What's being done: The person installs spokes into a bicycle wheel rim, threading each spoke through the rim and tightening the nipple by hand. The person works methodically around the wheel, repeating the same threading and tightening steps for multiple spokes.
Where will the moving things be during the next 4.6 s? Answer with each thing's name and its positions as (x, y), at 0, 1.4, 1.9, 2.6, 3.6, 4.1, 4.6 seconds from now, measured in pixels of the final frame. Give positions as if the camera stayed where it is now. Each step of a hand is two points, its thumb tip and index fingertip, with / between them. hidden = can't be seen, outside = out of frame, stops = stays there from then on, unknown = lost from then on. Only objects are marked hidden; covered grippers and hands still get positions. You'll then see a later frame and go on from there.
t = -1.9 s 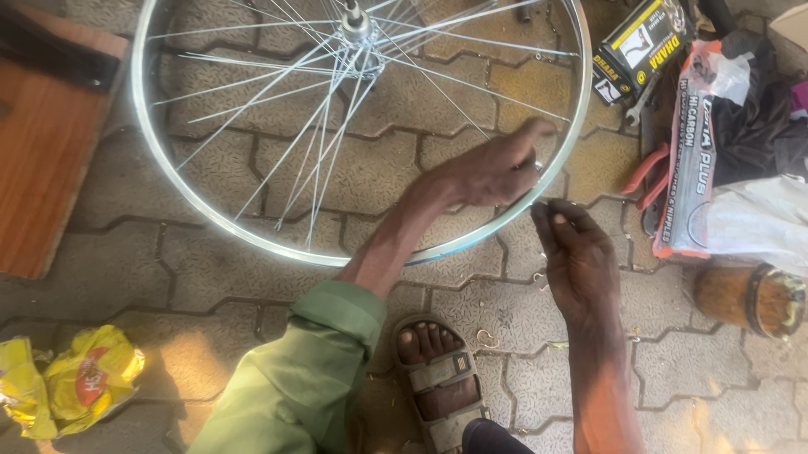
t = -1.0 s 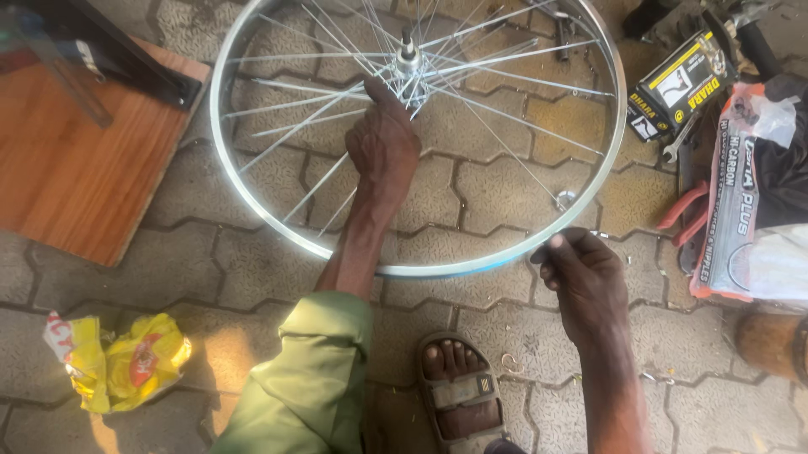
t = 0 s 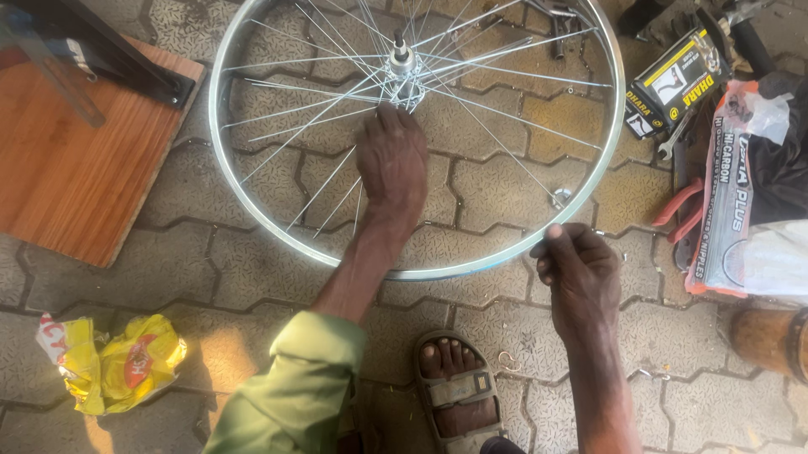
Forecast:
left hand: (406, 128)/(393, 126) (551, 201)/(561, 192) (552, 199)/(565, 193) (552, 191)/(561, 185) (561, 190)/(576, 177) (577, 169)/(583, 154) (567, 180)/(578, 155)
right hand: (554, 232)/(546, 241) (609, 191)/(603, 182) (579, 225)/(589, 219) (575, 217)/(577, 208) (572, 208)/(575, 211) (584, 253)/(581, 250) (564, 253)/(563, 253)

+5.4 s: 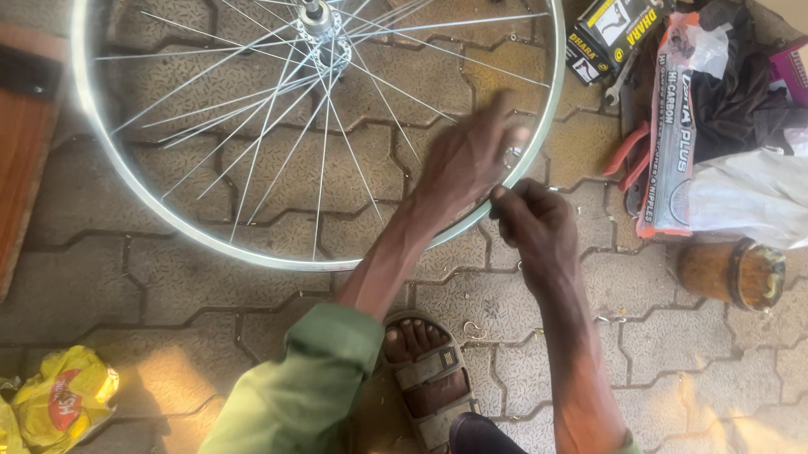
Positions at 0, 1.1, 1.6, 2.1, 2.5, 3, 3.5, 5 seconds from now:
silver spoked bicycle wheel: (321, 40) (321, 53) (322, 55) (322, 53) (323, 53) (332, 54) (330, 59) (324, 49)
left hand: (513, 123)/(506, 97) (486, 158)/(479, 157) (486, 158)/(477, 155) (483, 156)/(475, 152) (483, 156)/(478, 155) (489, 162)/(483, 160) (492, 160)/(483, 158) (476, 148)/(459, 130)
right hand: (497, 192)/(497, 215) (516, 203)/(520, 196) (510, 207)/(524, 199) (510, 208)/(526, 205) (509, 209)/(527, 206) (517, 206)/(524, 200) (518, 202)/(529, 201) (517, 191)/(519, 192)

